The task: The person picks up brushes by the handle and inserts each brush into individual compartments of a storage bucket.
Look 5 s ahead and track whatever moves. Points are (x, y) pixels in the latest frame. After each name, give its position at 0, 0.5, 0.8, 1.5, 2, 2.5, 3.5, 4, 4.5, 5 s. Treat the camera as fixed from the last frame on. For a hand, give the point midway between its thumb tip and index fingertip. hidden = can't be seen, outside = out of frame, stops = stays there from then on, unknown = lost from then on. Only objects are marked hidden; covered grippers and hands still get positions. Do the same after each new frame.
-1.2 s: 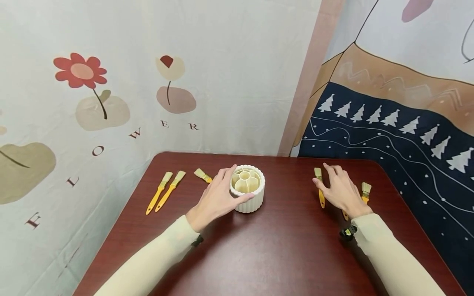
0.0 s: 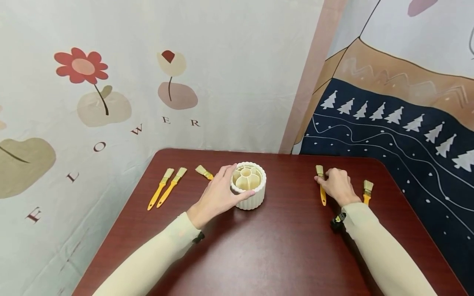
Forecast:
yellow-handled paintbrush: (322, 185) (322, 185) (323, 186) (321, 184) (317, 181) (311, 181) (303, 176) (300, 176) (296, 173) (291, 172)
right hand: (314, 179) (313, 182) (313, 181) (312, 175) (307, 172) (303, 172) (294, 167) (292, 167) (289, 166) (284, 165)

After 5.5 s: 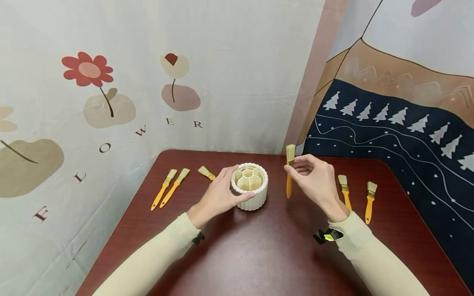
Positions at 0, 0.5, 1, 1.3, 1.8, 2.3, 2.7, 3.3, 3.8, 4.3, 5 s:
yellow-handled paintbrush: (290, 172) (285, 169) (282, 167) (280, 166) (277, 165) (274, 167) (269, 171) (266, 175) (262, 179) (259, 182) (257, 184)
right hand: (283, 165) (281, 164) (278, 163) (277, 162) (273, 163) (270, 165) (266, 169) (262, 173) (258, 177) (254, 181) (253, 186)

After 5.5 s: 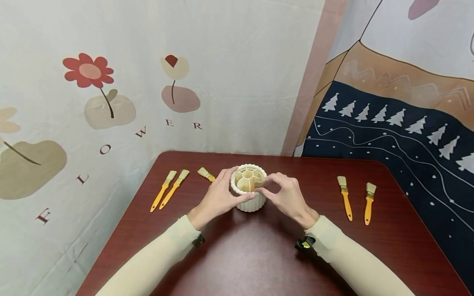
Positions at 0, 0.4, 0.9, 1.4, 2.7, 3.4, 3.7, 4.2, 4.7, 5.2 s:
right hand: (253, 188) (252, 189) (251, 190) (259, 187) (281, 185) (289, 182) (292, 181) (297, 180) (303, 180) (309, 179)

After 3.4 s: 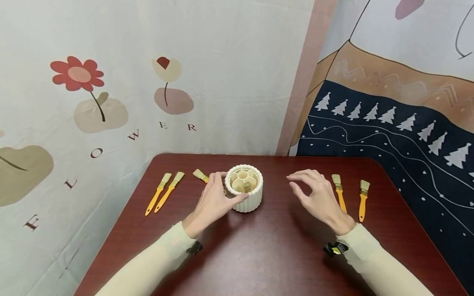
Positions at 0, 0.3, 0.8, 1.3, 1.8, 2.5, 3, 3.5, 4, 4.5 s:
right hand: (284, 182) (286, 181) (291, 179) (298, 179) (303, 178) (309, 175) (312, 174) (316, 173) (319, 176) (322, 179)

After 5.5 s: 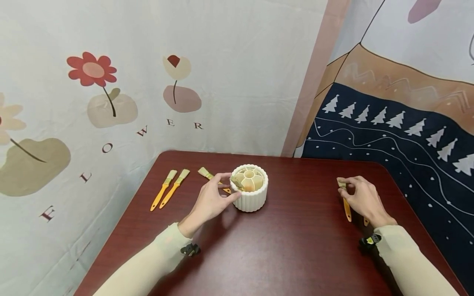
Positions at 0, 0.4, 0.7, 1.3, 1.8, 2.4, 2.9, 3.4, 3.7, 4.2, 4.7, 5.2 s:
yellow-handled paintbrush: (345, 199) (345, 199) (345, 199) (345, 199) (345, 199) (346, 199) (347, 199) (348, 197) (347, 195) (345, 193) (341, 193) (338, 192)
right hand: (333, 186) (340, 188) (343, 189) (342, 190) (339, 192) (338, 193) (339, 192) (340, 190) (339, 188) (338, 185) (334, 183) (330, 182)

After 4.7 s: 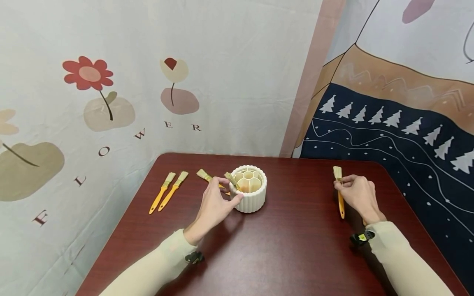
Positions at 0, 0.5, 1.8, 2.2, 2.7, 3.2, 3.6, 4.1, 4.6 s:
yellow-handled paintbrush: (340, 192) (336, 192) (324, 188) (319, 184) (313, 183) (307, 181) (303, 179) (297, 178) (291, 175)
right hand: (333, 183) (329, 182) (317, 178) (312, 175) (308, 174) (301, 173) (297, 173) (291, 172) (285, 170)

